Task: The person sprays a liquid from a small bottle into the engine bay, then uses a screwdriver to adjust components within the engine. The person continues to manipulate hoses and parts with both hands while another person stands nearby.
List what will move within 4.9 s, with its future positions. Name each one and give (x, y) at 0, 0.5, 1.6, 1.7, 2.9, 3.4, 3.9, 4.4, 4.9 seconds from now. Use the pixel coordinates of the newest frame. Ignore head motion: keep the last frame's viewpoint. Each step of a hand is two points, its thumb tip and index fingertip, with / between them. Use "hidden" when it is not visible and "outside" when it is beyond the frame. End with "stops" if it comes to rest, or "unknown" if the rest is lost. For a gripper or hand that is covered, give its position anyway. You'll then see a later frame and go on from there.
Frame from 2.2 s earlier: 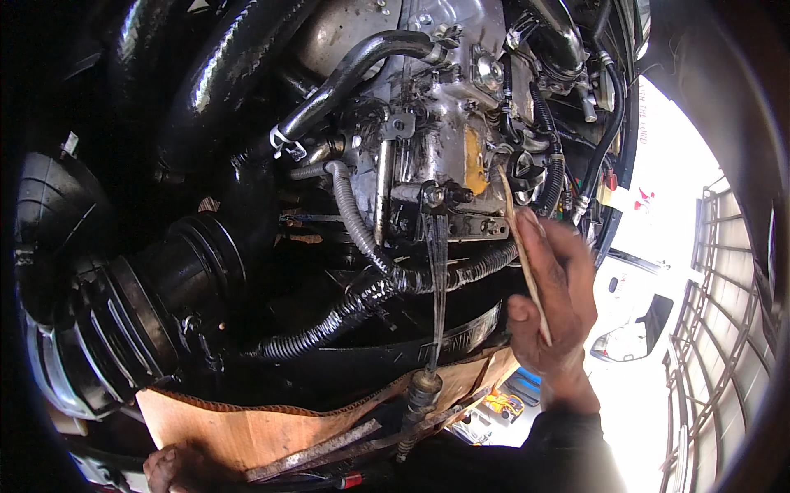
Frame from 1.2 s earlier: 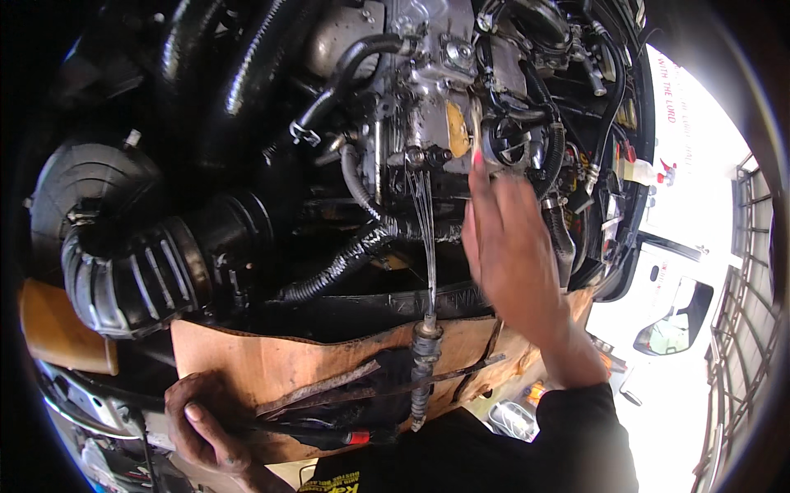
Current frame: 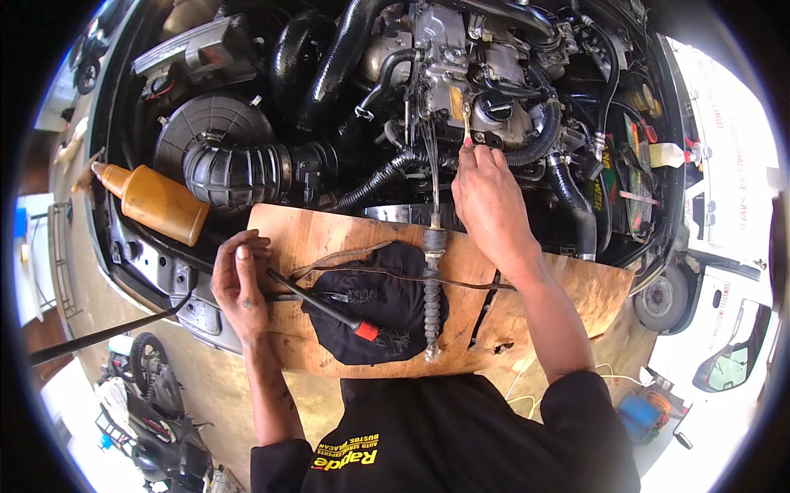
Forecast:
pink and cream toothbrush: (467, 133) (470, 118) (398, 267) (402, 260) (559, 286) (559, 286) (559, 286) (559, 286) hidden
black paintbrush with red band: (333, 312) (333, 312) (333, 312) (333, 312) (525, 364) (597, 293) stops
orange hacksaw blade: (638, 197) (638, 197) (638, 197) (638, 197) (638, 197) (638, 197) (636, 190) (656, 203) (579, 132)
thin dark rusty metal strip: (339, 258) (339, 258) (339, 258) (339, 258) (529, 296) (521, 308) stops
left hand: (243, 242)/(252, 231) (243, 239)/(254, 226) (282, 273)/(284, 252) (280, 272)/(283, 253) (511, 293)/(524, 269) (522, 294)/(524, 274) (526, 309)/(534, 290) (488, 288)/(502, 265) (502, 105)/(497, 91)
right hand: (459, 163)/(468, 136) (468, 152)/(472, 138) (441, 286)/(448, 270) (440, 287)/(448, 271) (515, 374)/(518, 346) (591, 285)/(593, 275) (632, 189)/(634, 177) (658, 195)/(656, 185) (600, 129)/(618, 100)

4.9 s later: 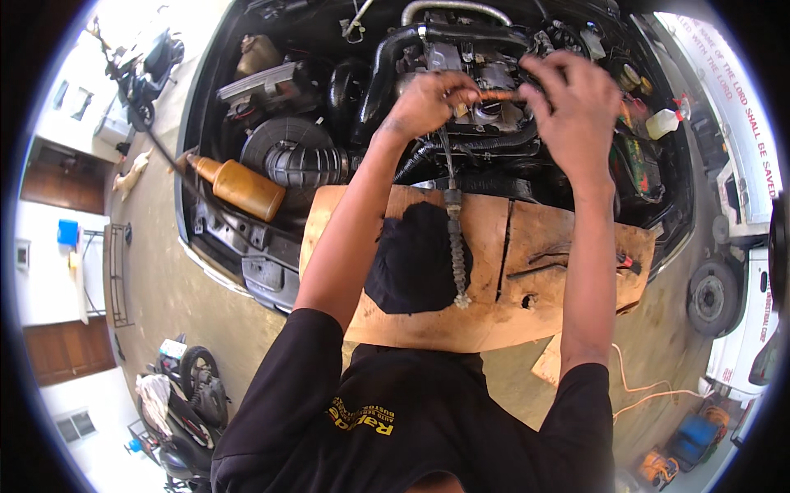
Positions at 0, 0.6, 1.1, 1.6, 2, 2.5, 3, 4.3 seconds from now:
orange hacksaw blade: (525, 95) (502, 56) (506, 66) (489, 75) (487, 77) (498, 70) (490, 69) (492, 61)
left hand: (477, 96)/(474, 90) (443, 88)/(443, 86) (449, 97)/(451, 89) (450, 99)/(452, 91) (450, 102)/(451, 91) (455, 112)/(466, 103) (453, 114)/(465, 104) (453, 108)/(455, 98)
right hand: (531, 84)/(530, 60) (482, 71)/(482, 73) (485, 88)/(484, 85) (477, 88)/(473, 83) (475, 78)/(480, 82) (472, 76)/(482, 86) (475, 58)/(477, 80) (475, 74)/(477, 85)

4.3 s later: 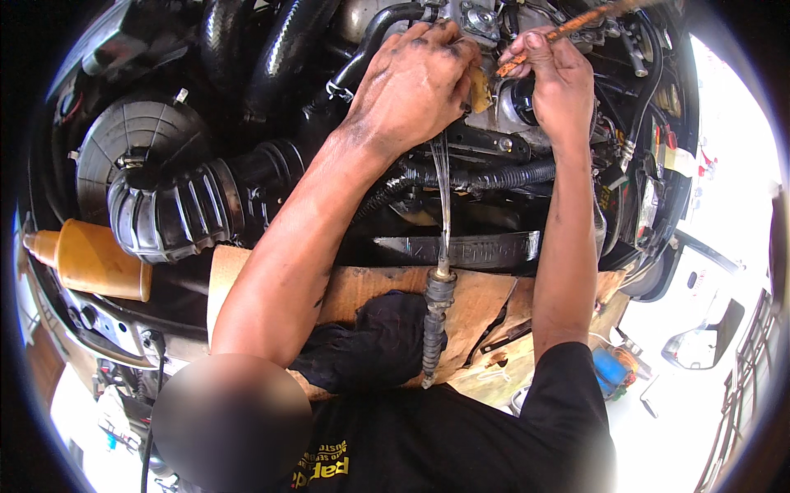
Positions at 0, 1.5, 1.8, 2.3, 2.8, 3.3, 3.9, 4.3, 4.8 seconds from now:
orange hacksaw blade: (568, 27) (557, 25) (566, 28) (615, 37) (632, 252) (567, 285) (578, 296) (588, 306) (588, 306)
frayed steel cable with ribbed rubber boot: (441, 285) (441, 285) (441, 285) (441, 285) (439, 277) (529, 345) (698, 404) (695, 105) (583, 31)
left hand: (458, 75)/(467, 57) (458, 76)/(468, 51) (456, 76)/(466, 56) (460, 61)/(482, 38) (433, 195)/(467, 195) (466, 245)/(493, 227) (596, 243)/(588, 194) (544, 78)/(534, 50) (503, 87)/(496, 66)
right hand: (525, 31)/(514, 46) (522, 28)/(510, 46) (535, 32)/(516, 44) (590, 28)/(567, 26) (600, 309)/(597, 302) (528, 323)/(545, 311) (687, 355)/(701, 271) (688, 42)/(641, 22) (534, 2)/(516, 27)

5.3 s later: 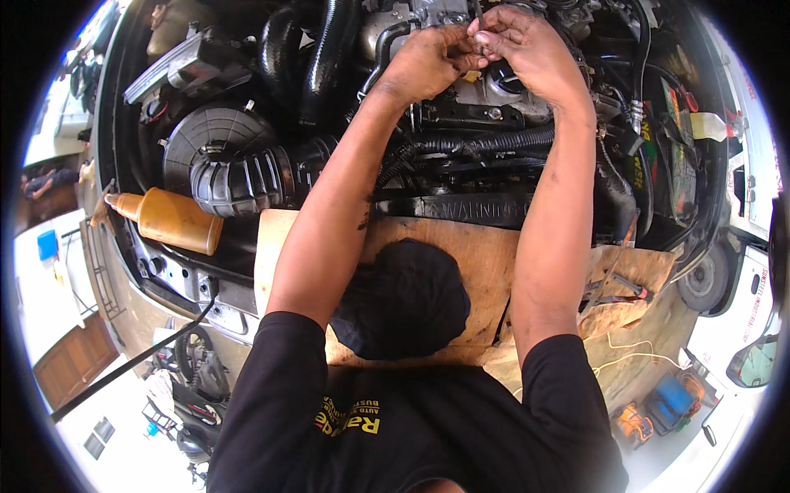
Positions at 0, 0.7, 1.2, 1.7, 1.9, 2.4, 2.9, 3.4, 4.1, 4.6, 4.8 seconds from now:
left hand: (487, 63)/(482, 46) (479, 66)/(476, 54) (471, 61)/(477, 49) (480, 58)/(476, 48) (472, 60)/(480, 43) (479, 50)/(479, 39) (480, 49)/(476, 40) (482, 48)/(480, 36) (479, 53)/(479, 42) stops
right hand: (476, 31)/(477, 36) (490, 38)/(496, 38) (488, 31)/(496, 32) (488, 31)/(498, 32) (486, 25)/(498, 26) (487, 18)/(495, 18) (488, 23)/(494, 20) (489, 20)/(497, 21) (492, 27)/(499, 28) (491, 24)/(494, 22) (495, 34)/(495, 27)

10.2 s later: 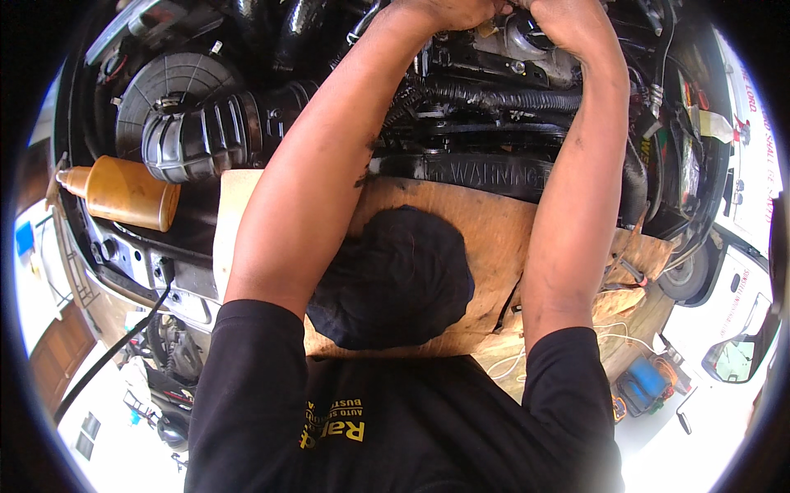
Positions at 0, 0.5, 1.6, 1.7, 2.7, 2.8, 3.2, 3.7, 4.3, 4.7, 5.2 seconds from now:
left hand: (503, 1)/outside outside outside outside outside outside outside outside outside outside outside
right hand: outside outside outside outside (546, 2)/outside (551, 1)/outside outside outside (557, 11)/outside (560, 8)/outside outside

